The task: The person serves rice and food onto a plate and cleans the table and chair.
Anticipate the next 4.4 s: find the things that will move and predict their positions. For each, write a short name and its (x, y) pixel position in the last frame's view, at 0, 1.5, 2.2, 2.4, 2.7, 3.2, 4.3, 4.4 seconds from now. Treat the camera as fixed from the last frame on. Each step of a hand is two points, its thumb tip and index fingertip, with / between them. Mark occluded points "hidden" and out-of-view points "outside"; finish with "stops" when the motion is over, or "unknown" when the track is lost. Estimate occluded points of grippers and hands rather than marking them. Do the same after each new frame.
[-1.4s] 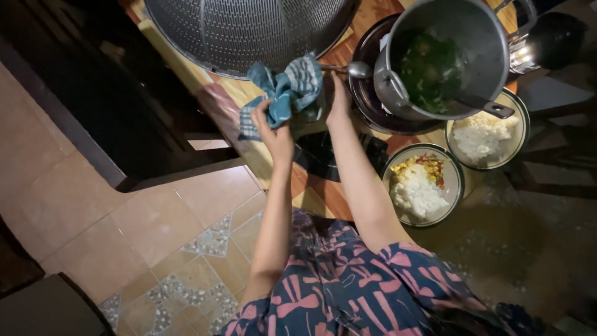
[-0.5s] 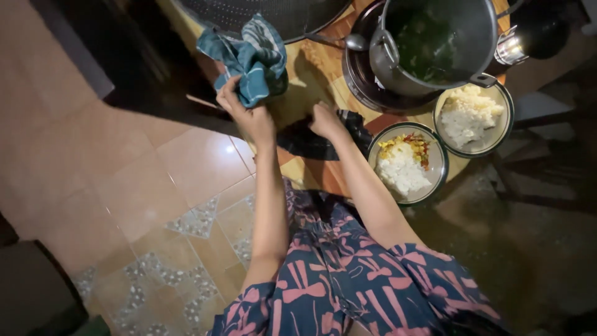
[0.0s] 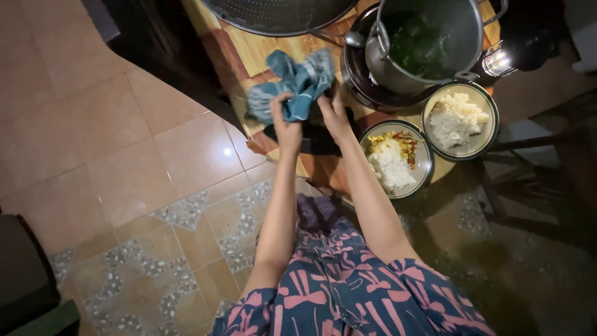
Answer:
blue striped cloth: (294, 86) (268, 101) (294, 102) (310, 105) (288, 141) (285, 161) (386, 69) (386, 69)
dark wooden chair with slatted seat: (159, 51) (159, 51) (159, 51) (159, 51) (159, 51) (159, 51) (238, 87) (234, 81)
left hand: (301, 108)/(292, 96) (251, 111)/(248, 106) (269, 132)/(270, 130) (277, 140)/(276, 134) (281, 147)/(278, 140) (272, 153)/(270, 146) (213, 81)/(206, 68) (215, 47)/(197, 35)
right hand: (320, 97)/(331, 79) (272, 127)/(268, 116) (300, 115)/(295, 91) (313, 128)/(312, 104) (292, 168)/(287, 147) (281, 183)/(276, 171) (264, 137)/(279, 102) (254, 129)/(265, 100)

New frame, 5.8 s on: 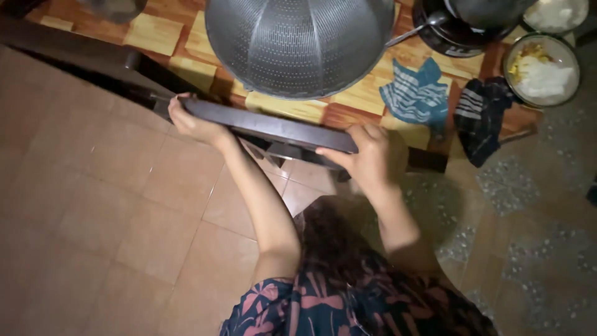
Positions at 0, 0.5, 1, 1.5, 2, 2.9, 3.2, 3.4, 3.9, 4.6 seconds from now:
dark wooden chair with slatted seat: (285, 138) (299, 142) (300, 140) (296, 152) (269, 146) (276, 147) (272, 145) (272, 148) (252, 145) (258, 149)
left hand: (174, 103)/(189, 97) (178, 118)/(192, 110) (182, 118)/(196, 111) (184, 121)/(195, 114) (133, 103)/(147, 97) (135, 123)/(143, 115) (237, 143)/(164, 149) (230, 149)/(159, 154) (166, 135)/(105, 129) (165, 148)/(105, 142)
right hand: (319, 151)/(349, 134) (318, 161)/(349, 145) (323, 162)/(353, 150) (306, 177)/(339, 168) (242, 178)/(275, 180) (258, 193)/(280, 179) (273, 205)/(293, 184) (274, 207)/(299, 194) (194, 203)/(223, 197) (198, 214)/(228, 207)

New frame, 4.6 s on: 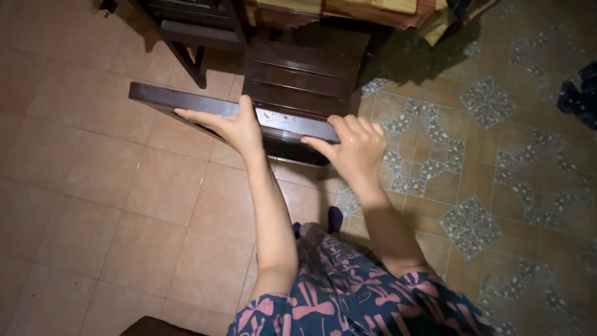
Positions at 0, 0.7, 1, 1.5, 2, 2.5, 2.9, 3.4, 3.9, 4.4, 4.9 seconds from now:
blue striped cloth: outside outside outside outside outside (356, 25) (272, 114) (271, 188) (225, 197) (225, 177) (249, 168)
dark wooden chair with slatted seat: (280, 112) (286, 125) (227, 220) stops
left hand: (239, 97)/(178, 109) (272, 116)/(209, 120) (416, 78)/(351, 55) (416, 3)/outside outside (314, 53)/(294, 52) (273, 126)/(259, 130) (268, 195)/(257, 202) (242, 205)/(232, 216) (241, 190)/(230, 201) (258, 188)/(247, 198)
right hand: (304, 140)/(332, 122) (335, 165)/(346, 138) (410, 113)/(408, 93) (420, 36)/(420, 15) outside (351, 36)/(352, 19) (285, 119)/(272, 105) (275, 192)/(267, 186) (239, 202)/(223, 199) (236, 171)/(223, 163) (258, 178)/(249, 171)

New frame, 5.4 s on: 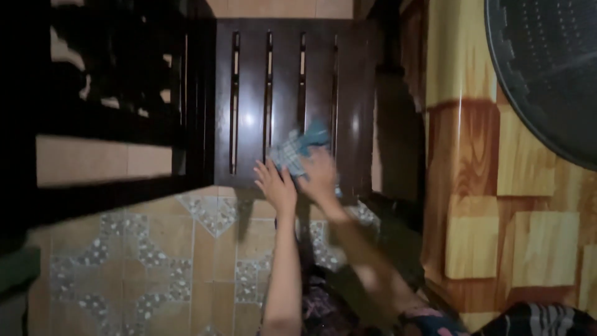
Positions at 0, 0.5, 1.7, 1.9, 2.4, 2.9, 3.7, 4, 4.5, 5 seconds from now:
blue striped cloth: (300, 152) (262, 163) (428, 101) (423, 102) (405, 113) (410, 91) (399, 52) (472, 111) (456, 147) (483, 155)
left hand: (285, 167)/(267, 157) (245, 182)/(224, 180) (376, 112)/(371, 100) (403, 116)/(393, 100) (432, 108)/(417, 81) (405, 82)/(400, 68) (388, 83)/(382, 70) (446, 141)/(444, 123) (427, 152)/(421, 136) (432, 158)/(428, 140)
right hand: (299, 171)/(302, 155) (263, 183)/(261, 161) (410, 126)/(419, 110) (405, 140)/(411, 121) (407, 147)/(411, 129) (399, 117)/(409, 100) (387, 93)/(393, 78) (454, 145)/(459, 127) (428, 162)/(441, 154) (445, 168)/(463, 157)

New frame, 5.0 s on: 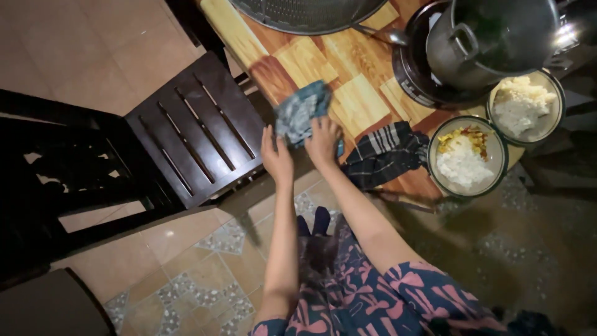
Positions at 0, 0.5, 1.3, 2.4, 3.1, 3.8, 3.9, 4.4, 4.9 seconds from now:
blue striped cloth: (304, 114) (308, 117) (254, 91) (237, 116) (265, 188) (273, 177) (292, 159) (303, 143) (266, 191)
plate of rice with egg and tomato: (467, 156) (467, 156) (467, 156) (467, 156) (467, 156) (467, 156) (467, 156) (467, 156) (393, 176)
black cloth with white stripes: (385, 153) (385, 153) (385, 153) (385, 153) (385, 153) (385, 153) (385, 153) (342, 152) (263, 169)
left hand: (278, 136)/(270, 125) (283, 134)/(278, 123) (250, 121)/(245, 115) (225, 127)/(224, 120) (219, 171)/(217, 162) (255, 173)/(246, 162) (274, 164)/(261, 153) (303, 158)/(293, 148) (337, 158)/(326, 153)
right hand: (308, 135)/(312, 119) (319, 131)/(320, 112) (251, 113)/(258, 83) (244, 127)/(233, 115) (251, 178)/(247, 175) (282, 187)/(274, 176) (299, 174)/(296, 159) (311, 155)/(314, 135) (396, 157)/(413, 152)

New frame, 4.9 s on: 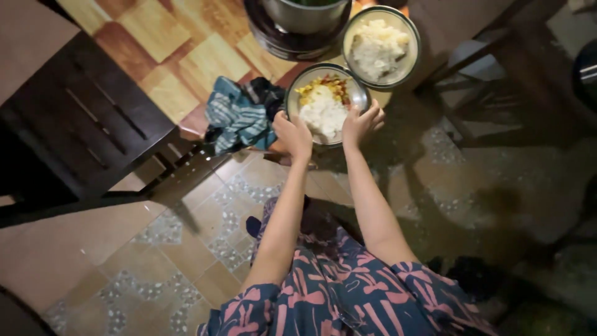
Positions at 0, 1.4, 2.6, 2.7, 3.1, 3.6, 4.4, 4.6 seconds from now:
plate of rice with egg and tomato: (326, 105) (138, 105) (91, 71) (88, 70) (20, 39) (20, 39) hidden hidden
left hand: (293, 114)/(282, 110) (114, 116)/(116, 113) (104, 93)/(102, 83) (100, 93)/(96, 85) (112, 69)/(92, 54) (309, 125)/(316, 92) outside outside
right hand: (356, 106)/(373, 98) (224, 94)/(224, 98) (185, 101)/(192, 102) (186, 100)/(191, 99) (193, 87)/(198, 82) (325, 144)/(336, 118) outside outside

